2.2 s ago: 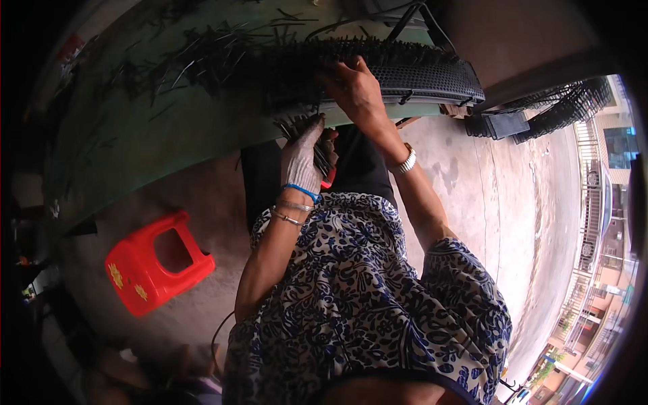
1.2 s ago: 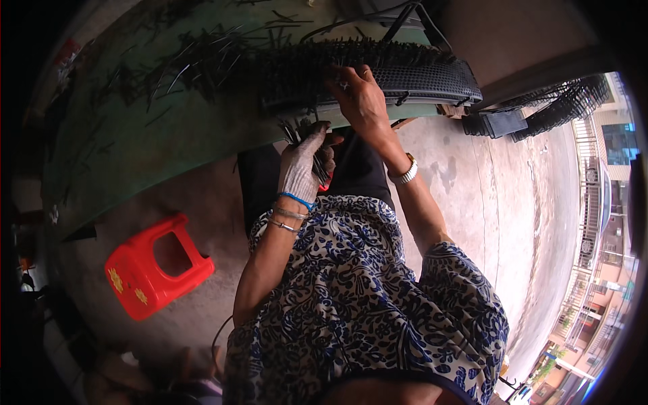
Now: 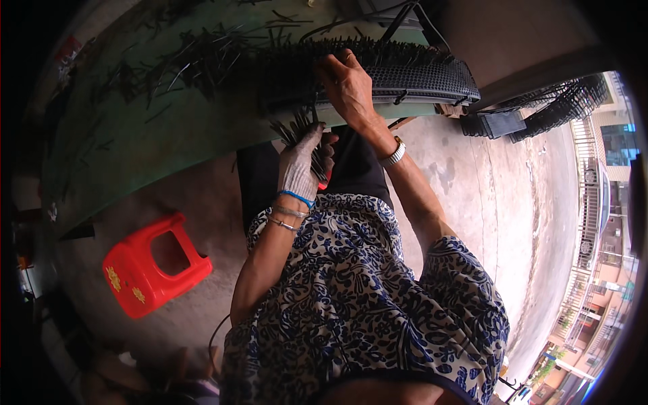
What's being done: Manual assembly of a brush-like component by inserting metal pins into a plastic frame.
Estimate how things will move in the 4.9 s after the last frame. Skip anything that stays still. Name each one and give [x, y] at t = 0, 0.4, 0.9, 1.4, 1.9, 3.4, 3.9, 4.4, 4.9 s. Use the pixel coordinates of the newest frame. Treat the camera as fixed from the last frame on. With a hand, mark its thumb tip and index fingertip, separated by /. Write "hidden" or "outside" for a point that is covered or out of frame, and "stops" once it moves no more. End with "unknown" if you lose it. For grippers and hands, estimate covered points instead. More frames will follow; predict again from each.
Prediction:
bundle of dark metal pins: [307, 141] [308, 140] [307, 138] [313, 137] [318, 137] [311, 135] [312, 134] [320, 132] [321, 134]
left hand: [318, 126]/[325, 128] [319, 125]/[326, 127] [317, 125]/[322, 127] [324, 126]/[330, 129] [329, 126]/[335, 130] [324, 126]/[329, 135] [326, 125]/[332, 134] [334, 122]/[342, 125] [333, 123]/[338, 130]
right hand: [322, 72]/[322, 66] [323, 77]/[324, 65] [345, 78]/[348, 77] [341, 66]/[345, 65] [333, 80]/[336, 70] [338, 76]/[341, 72] [342, 90]/[347, 81] [370, 71]/[375, 68] [354, 69]/[357, 66]

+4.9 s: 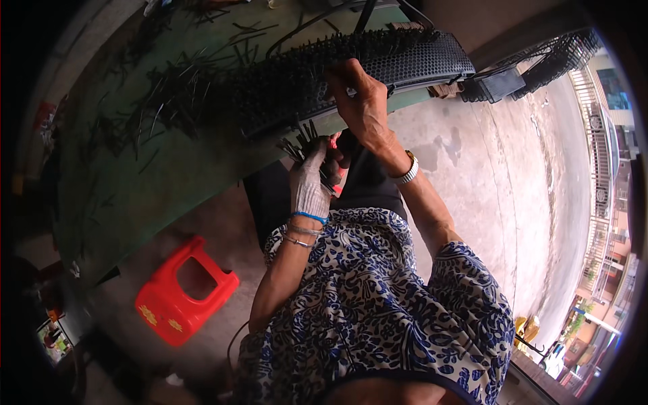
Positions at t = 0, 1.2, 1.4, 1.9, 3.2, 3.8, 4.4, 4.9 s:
black perforated pin frame: [352, 75] [352, 75] [352, 75] [352, 75] [352, 75] [356, 77] [362, 85] [325, 93]
bundle of dark metal pins: [313, 153] [315, 148] [316, 147] [317, 143] [310, 145] [266, 141] [196, 92] [195, 143]
left hand: [322, 139]/[330, 145] [323, 127]/[334, 133] [326, 126]/[336, 129] [326, 128]/[335, 128] [319, 130]/[328, 130] [268, 137]/[280, 135] [206, 94]/[208, 101] [211, 129]/[210, 132]
right hand: [331, 78]/[333, 74] [346, 94]/[348, 90] [350, 65]/[356, 59] [323, 65]/[324, 59] [332, 76]/[327, 60] [437, 54]/[446, 51] [472, 49]/[470, 51] [457, 43]/[457, 57]

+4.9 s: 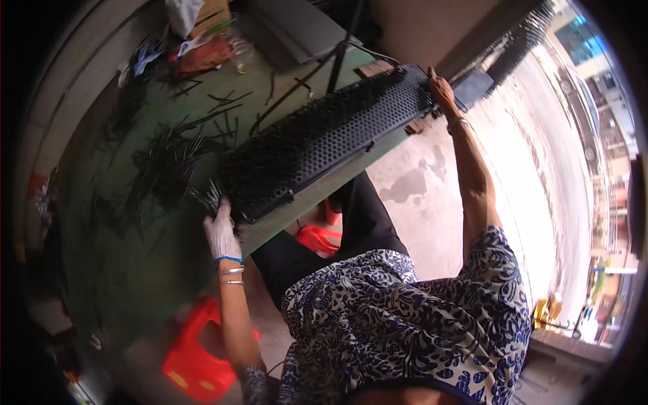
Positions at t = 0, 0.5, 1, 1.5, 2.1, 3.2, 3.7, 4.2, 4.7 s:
bundle of dark metal pins: [214, 202] [200, 204] [175, 167] [178, 155] [171, 167] [176, 166] [162, 190] [157, 199] [171, 209]
left hand: [229, 188]/[227, 189] [208, 197]/[205, 200] [183, 156]/[174, 181] [202, 152]/[183, 162] [179, 168]/[175, 177] [189, 178]/[183, 177] [164, 184]/[170, 176] [177, 190]/[162, 188] [187, 197]/[168, 198]
right hand: [445, 65]/[447, 78] [436, 74]/[439, 83] [433, 85]/[441, 84] [438, 86]/[445, 84] [348, 69]/[332, 65] [155, 147]/[156, 151] [150, 120]/[158, 136] [135, 171]/[136, 170] [147, 194]/[145, 200]

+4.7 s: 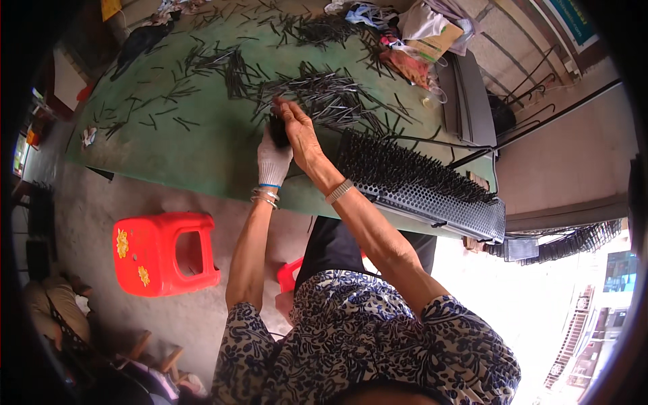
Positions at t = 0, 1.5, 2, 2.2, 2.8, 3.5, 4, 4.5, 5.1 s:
bundle of dark metal pins: [279, 129] [279, 142] [284, 134] [275, 133] [280, 151] [364, 219] [403, 229] stops
left hand: [294, 134]/[278, 119] [266, 114]/[275, 120] [261, 116]/[283, 119] [280, 122]/[284, 126] [279, 145]/[279, 133] [376, 222]/[374, 219] [419, 229]/[418, 229] stops
right hand: [286, 100]/[273, 101] [303, 126]/[300, 121] [322, 127]/[307, 125] [308, 128]/[297, 129] [299, 126]/[283, 126] [391, 196]/[386, 193] [431, 206]/[427, 208] [444, 203]/[437, 207] [435, 210]/[436, 207]

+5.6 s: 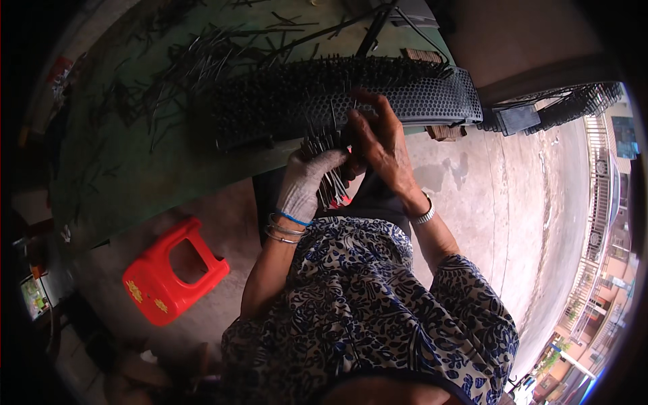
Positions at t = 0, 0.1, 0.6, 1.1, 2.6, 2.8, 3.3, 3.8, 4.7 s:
bundle of dark metal pins: [326, 160] [326, 161] [318, 162] [300, 173] [319, 172] [322, 172] [318, 169] [315, 173] [315, 178]
left hand: [341, 151]/[345, 149] [338, 150]/[342, 147] [333, 167]/[334, 162] [318, 182]/[317, 173] [337, 176]/[336, 175] [339, 176]/[336, 174] [340, 174]/[337, 168] [330, 172]/[334, 173] [330, 182]/[328, 171]
right hand: [355, 117]/[351, 104] [351, 122]/[347, 111] [353, 131]/[347, 132] [365, 143]/[349, 144] [304, 94]/[303, 85] [311, 100]/[309, 90] [314, 128]/[312, 123] [327, 81]/[328, 81] [319, 134]/[320, 130]

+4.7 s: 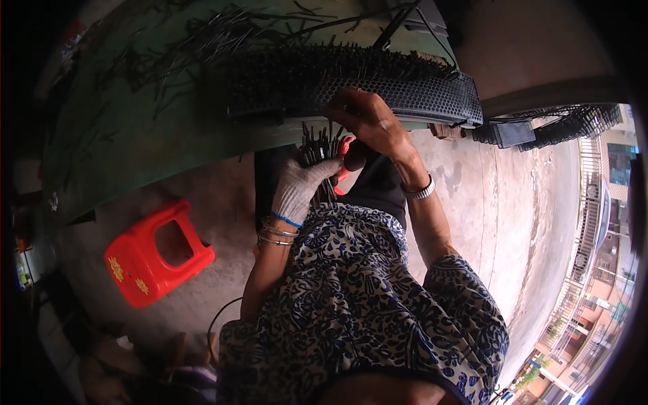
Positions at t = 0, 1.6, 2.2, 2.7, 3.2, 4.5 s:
bundle of dark metal pins: [321, 155] [302, 156] [308, 155] [317, 148] [315, 150] [312, 151]
left hand: [336, 159]/[334, 150] [308, 148]/[315, 148] [318, 145]/[321, 141] [321, 134]/[329, 134] stops
right hand: [331, 111]/[332, 109] [338, 74]/[335, 72] [325, 113]/[328, 106] [352, 62]/[356, 63] [326, 73]/[328, 63] [330, 85]/[338, 77]

